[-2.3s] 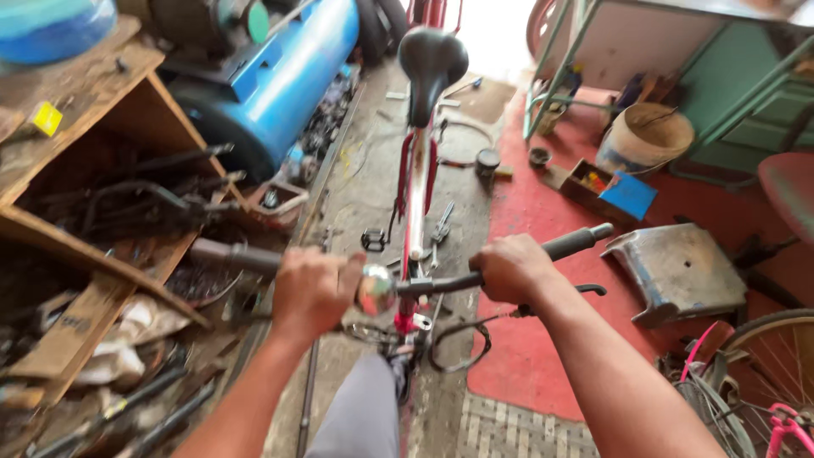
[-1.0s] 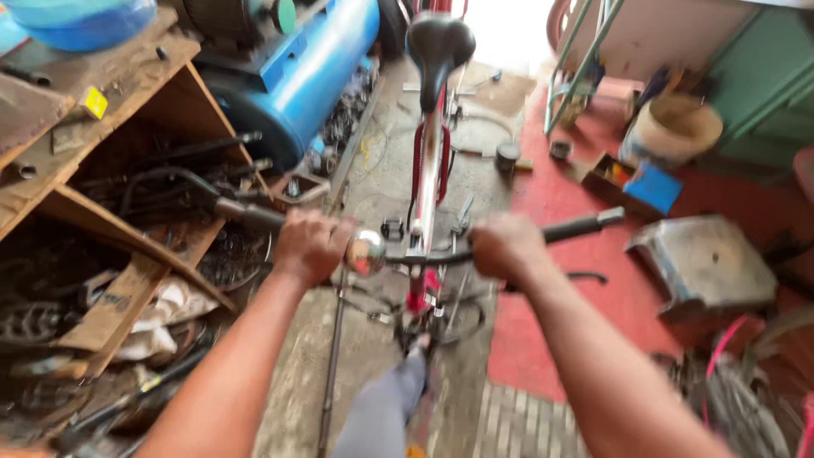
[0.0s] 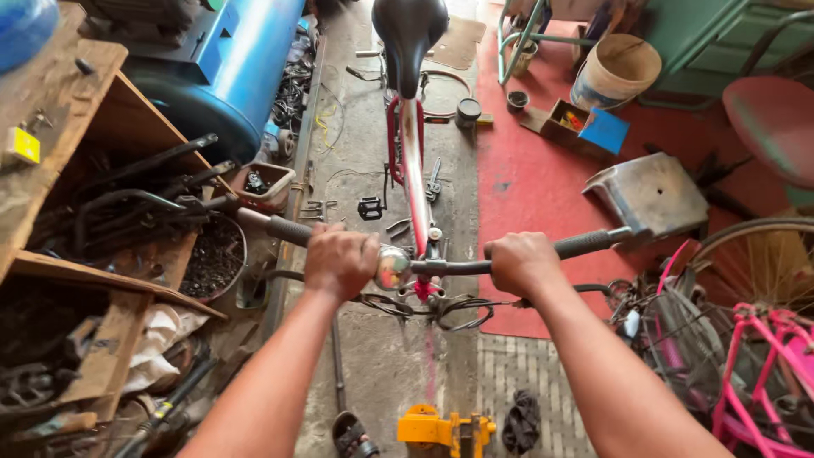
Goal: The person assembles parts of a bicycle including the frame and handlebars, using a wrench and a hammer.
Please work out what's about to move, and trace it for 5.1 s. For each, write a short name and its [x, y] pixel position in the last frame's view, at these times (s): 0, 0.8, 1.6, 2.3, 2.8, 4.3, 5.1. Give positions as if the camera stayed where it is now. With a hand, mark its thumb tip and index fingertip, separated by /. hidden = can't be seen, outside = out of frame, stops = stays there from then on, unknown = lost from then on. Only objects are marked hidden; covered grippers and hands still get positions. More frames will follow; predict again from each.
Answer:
black bicycle handlebar with chrome bell: [430, 267] [434, 281] [431, 282] [424, 274] [424, 270] [422, 294] [421, 318]
left hand: [374, 238]/[367, 257] [379, 249]/[370, 270] [374, 254]/[367, 271] [370, 238]/[361, 256] [365, 242]/[358, 265] [364, 265]/[356, 286] [365, 289]/[360, 313]
right hand: [500, 264]/[494, 268] [505, 282]/[496, 283] [500, 278]/[492, 278] [494, 272]/[488, 272] [491, 265]/[486, 267] [490, 282]/[488, 283] [492, 309]/[486, 311]

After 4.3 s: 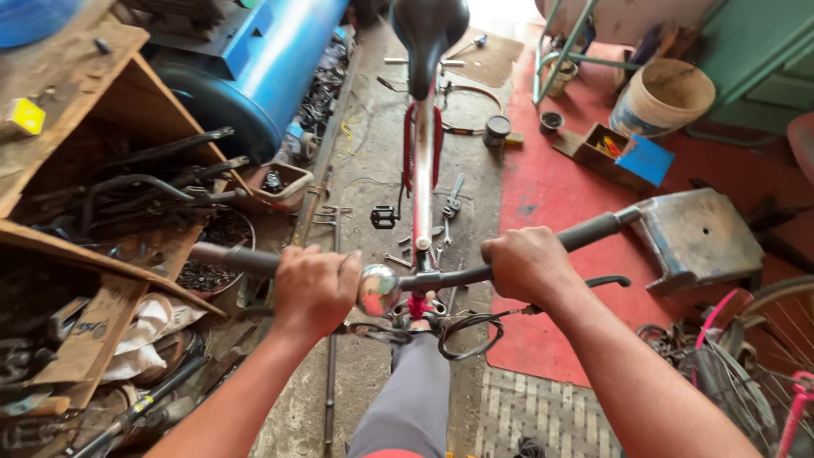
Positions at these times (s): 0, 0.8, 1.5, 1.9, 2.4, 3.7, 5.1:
black bicycle handlebar with chrome bell: [424, 281] [423, 302] [423, 256] [433, 255] [431, 255] [438, 244] [488, 204]
left hand: [357, 254]/[350, 274] [361, 275]/[357, 296] [353, 231]/[348, 255] [371, 235]/[366, 253] [373, 227]/[371, 231] [479, 210]/[424, 223] [514, 197]/[495, 194]
right hand: [500, 265]/[497, 265] [500, 292]/[494, 293] [495, 248]/[488, 249] [509, 245]/[501, 245] [502, 262]/[493, 246] [479, 162]/[464, 159] [490, 174]/[480, 172]

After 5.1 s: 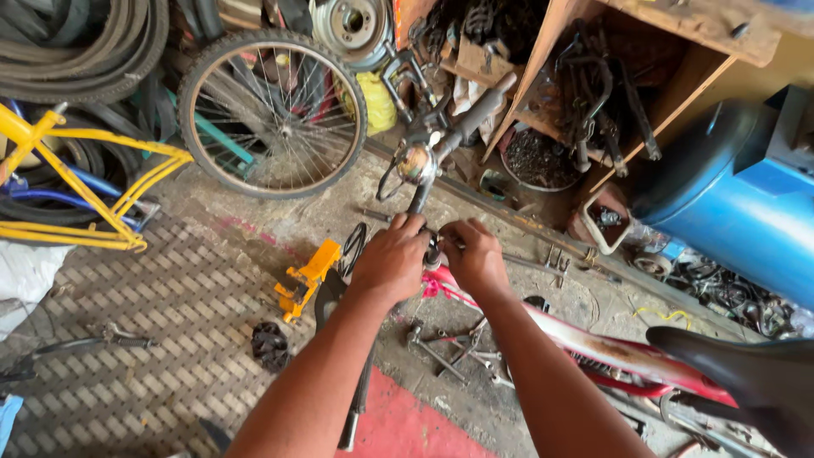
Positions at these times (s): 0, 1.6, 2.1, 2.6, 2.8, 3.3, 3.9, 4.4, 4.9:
black bicycle handlebar with chrome bell: [410, 224] hidden hidden hidden [446, 292] [420, 312] [422, 309] [419, 298] [421, 292]
silver combination wrench: hidden [486, 333] [485, 327] [463, 331] [467, 344] [525, 245] [500, 262] [485, 208] [478, 200]
right hand: [440, 243]/[443, 231] [479, 339]/[484, 332] [486, 328]/[492, 333] [458, 333]/[467, 332] [459, 344]/[459, 343] [520, 241]/[510, 240] [486, 266]/[481, 253] [493, 202]/[478, 208] [479, 197]/[478, 190]

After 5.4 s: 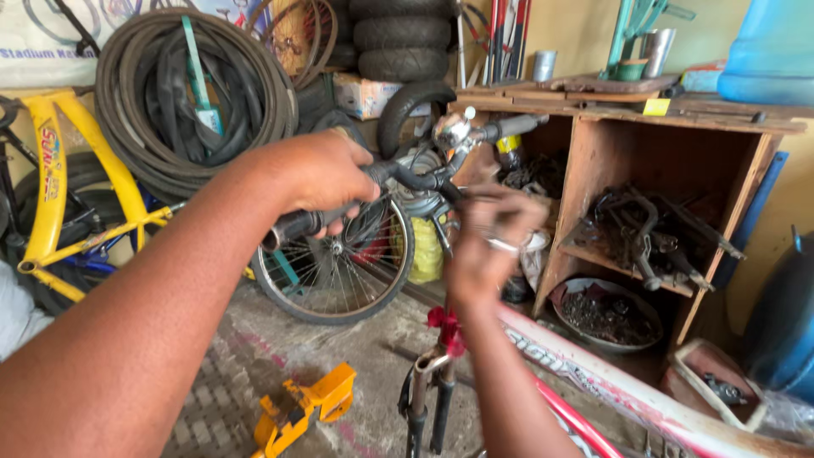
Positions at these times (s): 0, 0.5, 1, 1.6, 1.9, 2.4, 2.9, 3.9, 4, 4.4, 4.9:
silver combination wrench: [500, 239] [529, 193] [416, 255] [552, 196] [542, 198] [561, 191] [545, 198] [544, 202] [543, 202] [523, 236] [546, 206]
left hand: [378, 195]/[377, 193] [380, 208]/[374, 207] [380, 199]/[376, 202] [385, 203]/[383, 202] [386, 202]/[384, 190] [386, 199]/[386, 183] [385, 199]/[388, 178] [383, 197]/[395, 173] [382, 198]/[397, 174] stops
right hand: [473, 198]/[494, 204] [561, 171]/[548, 171] [432, 233]/[414, 239] [611, 177]/[581, 178] [593, 182]/[563, 183] [599, 182]/[570, 180] [582, 186]/[560, 187] [577, 186]/[554, 186] [576, 188]/[556, 189] [525, 224]/[515, 226] [583, 196]/[558, 200]

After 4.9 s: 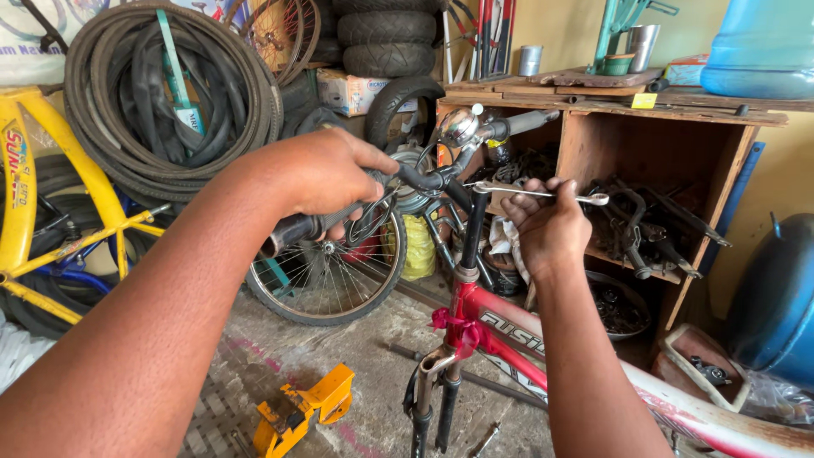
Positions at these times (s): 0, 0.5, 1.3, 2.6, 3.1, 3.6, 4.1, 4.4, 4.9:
silver combination wrench: [539, 193] [468, 218] [524, 186] [535, 198] [555, 209] [538, 185] [522, 231] [544, 205] [534, 198]
right hand: [575, 182]/[552, 186] [470, 212]/[464, 217] [560, 170]/[543, 168] [539, 175]/[532, 175] [572, 198]/[552, 183] [588, 169]/[556, 174] [575, 233]/[530, 236] [662, 221]/[614, 216] [636, 192]/[601, 202]

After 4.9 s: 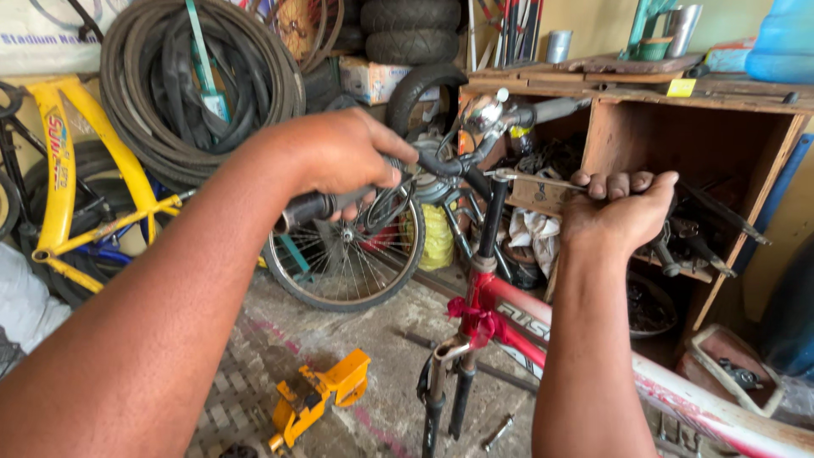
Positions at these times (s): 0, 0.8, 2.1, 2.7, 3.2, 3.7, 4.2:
silver combination wrench: [563, 183] [567, 179] [568, 184] [547, 173] [531, 211] [567, 185] [538, 176]
left hand: [399, 181]/[417, 163] [406, 184]/[422, 166] [405, 183]/[419, 169] [400, 187]/[414, 175] stops
right hand: [677, 179]/[637, 189] [675, 155]/[644, 178] [685, 159]/[653, 177] [613, 149]/[597, 153] [565, 231]/[524, 242] [663, 165]/[640, 176] [587, 147]/[579, 145]

